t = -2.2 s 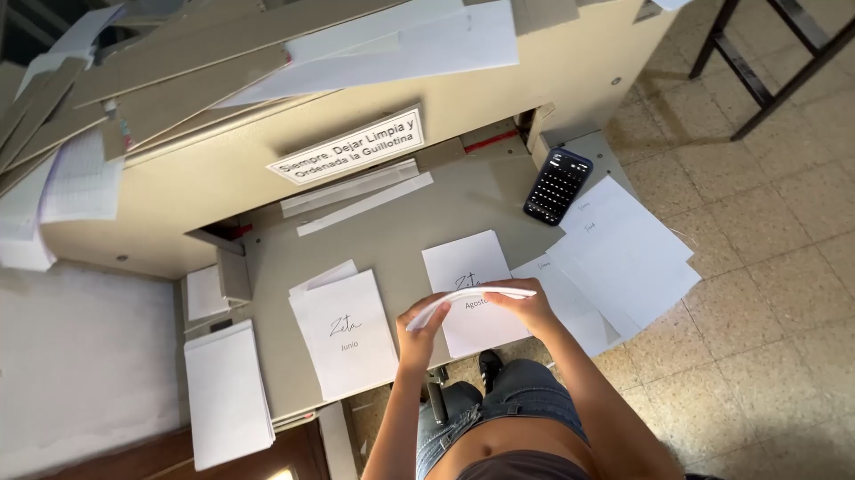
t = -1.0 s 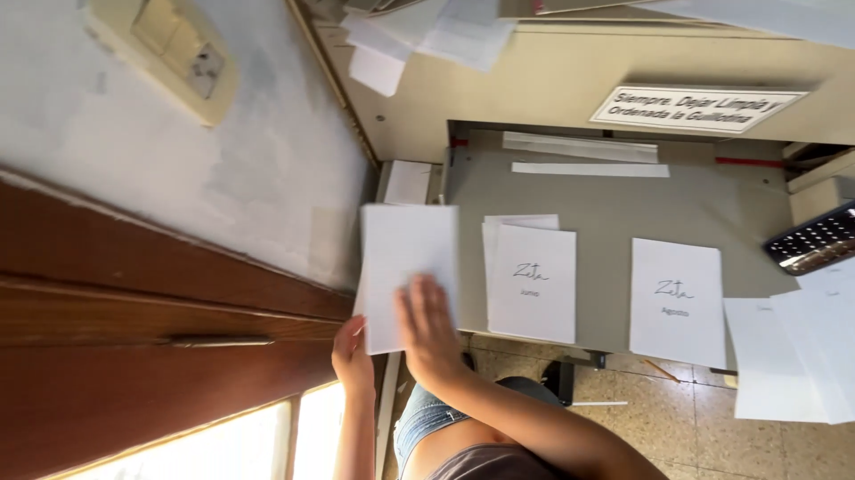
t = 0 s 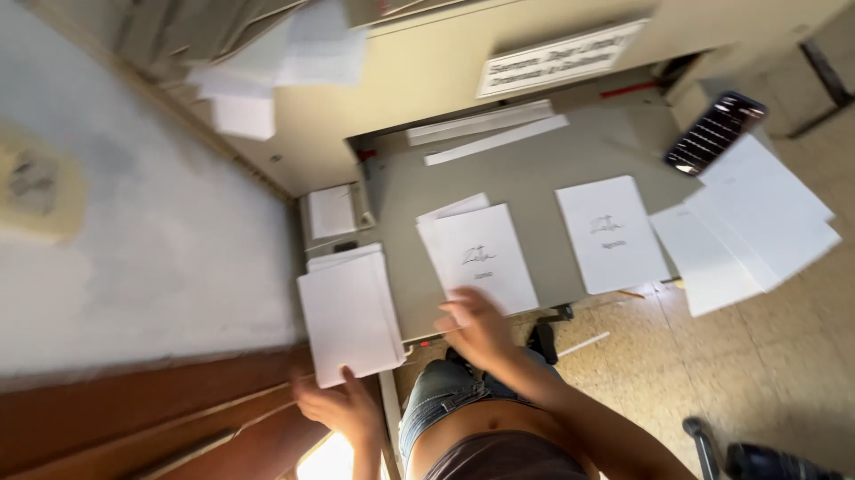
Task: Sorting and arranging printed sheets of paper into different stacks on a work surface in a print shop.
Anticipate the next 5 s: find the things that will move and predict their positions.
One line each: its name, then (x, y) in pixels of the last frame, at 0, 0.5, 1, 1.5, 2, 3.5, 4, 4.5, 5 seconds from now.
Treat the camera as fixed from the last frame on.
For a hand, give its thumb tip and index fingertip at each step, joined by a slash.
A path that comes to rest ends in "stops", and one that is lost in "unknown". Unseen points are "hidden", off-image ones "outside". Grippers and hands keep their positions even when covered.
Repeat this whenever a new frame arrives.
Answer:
loose fanned white sheets: (764, 220) (764, 220) (764, 220) (764, 220) (764, 220) (764, 220) (764, 220) (745, 232) (745, 232)
left hand: (345, 371)/(295, 374) (513, 319)/(500, 260) (511, 321)/(500, 267) (621, 301)/(608, 267) (697, 266)/(704, 227) (651, 295)/(656, 247) (644, 294)/(651, 253) (623, 293)/(632, 262) (626, 301)/(625, 261)
right hand: (440, 323)/(442, 305) (743, 181)/(769, 172) (756, 123)/(756, 157) (755, 122)/(786, 146) (730, 139)/(733, 148) (729, 141)/(734, 147) (768, 174)/(785, 166) (823, 213)/(830, 215) (828, 222)/outside

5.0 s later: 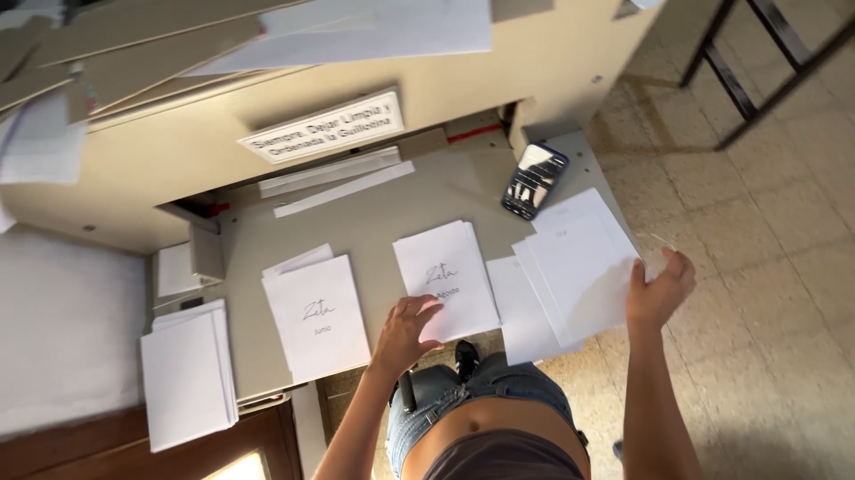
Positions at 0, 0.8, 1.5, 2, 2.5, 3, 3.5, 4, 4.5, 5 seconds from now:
Zeta Agosto sheets: (445, 281) (475, 269) (420, 292) stops
Zeta Junio sheets: (319, 317) (319, 317) (318, 312) (364, 293) (341, 315) (362, 299) (350, 303) (336, 307) (368, 286) (365, 290)
left hand: (440, 349)/(441, 309) (316, 391)/(307, 368) (302, 372)/(305, 369) (311, 378)/(316, 356) (304, 370)/(300, 357) (298, 382)/(311, 363) (302, 374)/(305, 364) (292, 385)/(296, 379) (314, 378)/(311, 357) (310, 377)/(309, 358)
right hand: (638, 262)/(665, 250) (489, 307)/(487, 305) (308, 378)/(301, 351) (358, 367)/(343, 326) (332, 371)/(307, 349) (362, 347)/(366, 317) (386, 359)/(388, 346) (327, 361)/(297, 341) (348, 327)/(360, 328) (347, 331)/(355, 347)

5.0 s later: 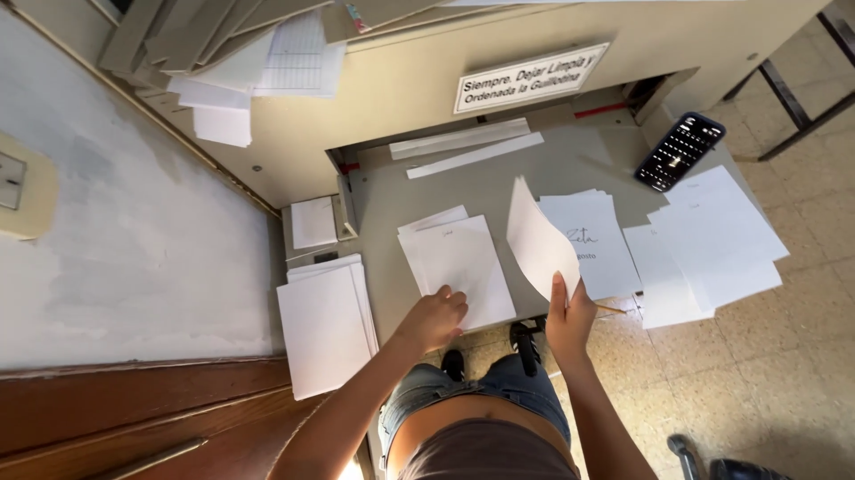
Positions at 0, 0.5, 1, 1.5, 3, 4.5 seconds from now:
Zeta Junio sheets: (541, 243) (488, 267) (502, 249) (527, 247) (480, 293) (484, 268)
left hand: (459, 333)/(457, 315) (458, 329)/(468, 308) (485, 319)/(509, 301) (488, 315)/(511, 301) (467, 337)/(471, 341) (467, 327)/(460, 310)
right hand: (558, 271)/(555, 290) (525, 299)/(510, 270) (537, 286)/(530, 267) (561, 285)/(555, 264) (482, 334)/(469, 307) (496, 310)/(474, 294)

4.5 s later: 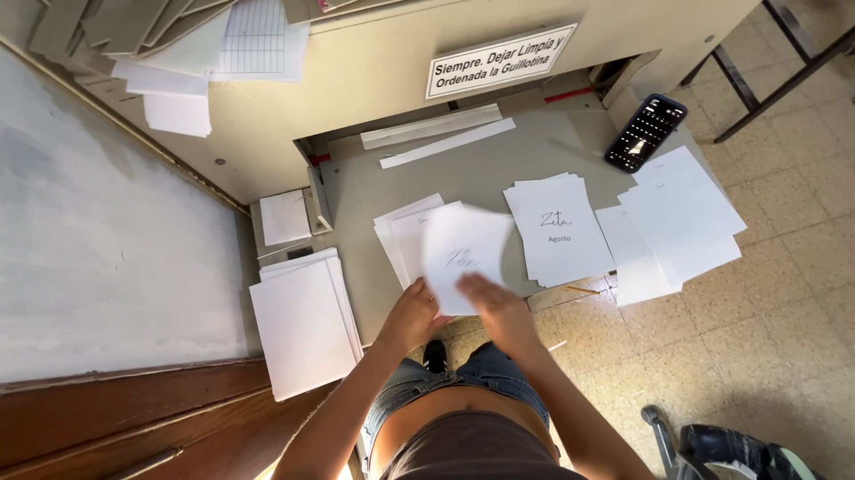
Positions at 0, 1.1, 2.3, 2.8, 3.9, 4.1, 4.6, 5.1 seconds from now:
Zeta Junio sheets: (465, 257) (538, 234) (458, 275) (540, 235) (529, 243) (533, 234) (471, 267) (482, 262)
white page with small heading: hidden (451, 243) (454, 233) (454, 233) (472, 227) (499, 204) (488, 268) (485, 247)
left hand: (450, 318)/(443, 301) (440, 310)/(444, 306) (462, 317)/(462, 317) (413, 256)/(388, 227) (411, 250)/(400, 225) (418, 249)/(397, 224) (432, 267)/(428, 260) (439, 265)/(437, 259)
right hand: (479, 298)/(457, 284) (553, 252)/(542, 254) (493, 302)/(467, 282) (560, 259)/(561, 272) (553, 268)/(549, 281) (552, 272)/(543, 287) (500, 302)/(478, 278) (504, 286)/(498, 285)

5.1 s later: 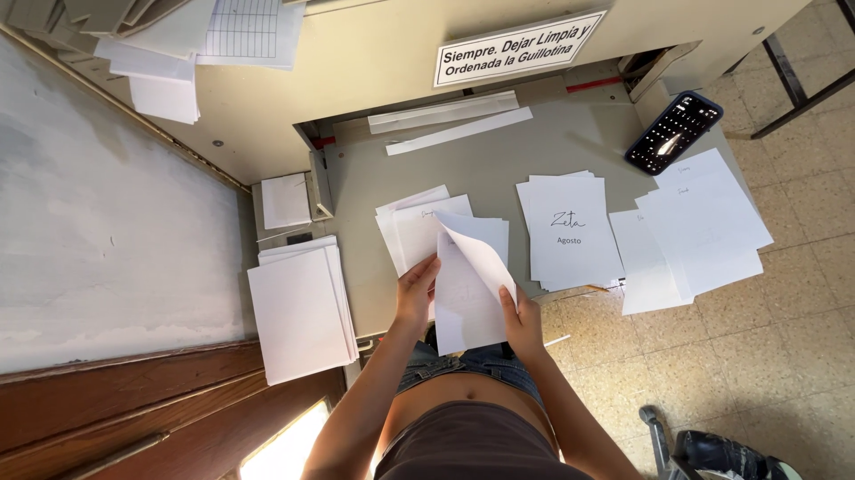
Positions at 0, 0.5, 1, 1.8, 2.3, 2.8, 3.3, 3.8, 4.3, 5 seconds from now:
white page with small heading: (464, 299) (476, 293) (477, 296) (480, 318) (473, 329) hidden hidden hidden hidden hidden
white page headed Domingo: (418, 233) (418, 233) (418, 233) (418, 233) (418, 233) (418, 233) (418, 233) (418, 233) (418, 233) (520, 202)
left hand: (439, 261)/(439, 254) (430, 255)/(429, 250) (462, 259)/(428, 242) (471, 267)/(457, 263) (467, 268)/(452, 260) (449, 266)/(449, 256) (418, 241)/(394, 224) (424, 232)/(391, 212) (428, 231)/(402, 210) (422, 230)/(398, 214)
right hand: (505, 289)/(499, 286) (505, 289)/(502, 303) (508, 288)/(503, 305) (482, 319)/(478, 280) (485, 319)/(476, 276) (504, 332)/(473, 294) (493, 328)/(478, 301) (499, 325)/(482, 300) (503, 347)/(495, 285) (618, 200)/(634, 165)

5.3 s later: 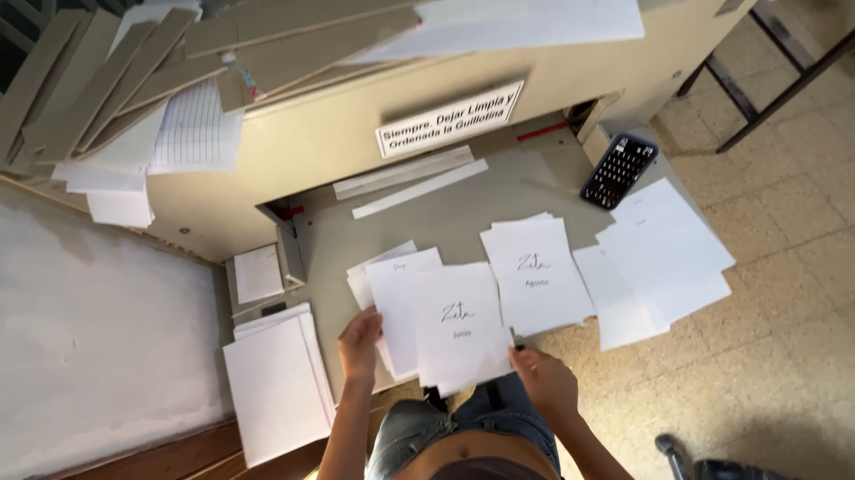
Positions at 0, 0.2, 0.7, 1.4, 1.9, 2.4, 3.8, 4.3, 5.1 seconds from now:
Zeta Junio sheets: (462, 325) (461, 327) (453, 350) (501, 321) (448, 363) (452, 345) (456, 336) (488, 323) (491, 324)
white page headed Domingo: (399, 309) (394, 319) (372, 359) (388, 365) (374, 384) hidden hidden hidden hidden
white weekday planner page: hidden hidden hidden hidden hidden hidden (380, 303) (409, 315) (409, 313)
left hand: (378, 316)/(375, 308) (390, 342)/(382, 332) (384, 361)/(380, 352) (374, 363)/(374, 347) (405, 392)/(412, 382) (392, 370)/(392, 395) (416, 348)/(400, 312) (391, 298)/(372, 269) (387, 294)/(381, 266)
right hand: (513, 350)/(515, 361) (497, 345)/(505, 364) (469, 365)/(477, 359) (511, 345)/(516, 340) (474, 377)/(474, 373) (476, 365)/(482, 352) (475, 350)/(486, 336) (495, 344)/(503, 331) (496, 344)/(507, 332)

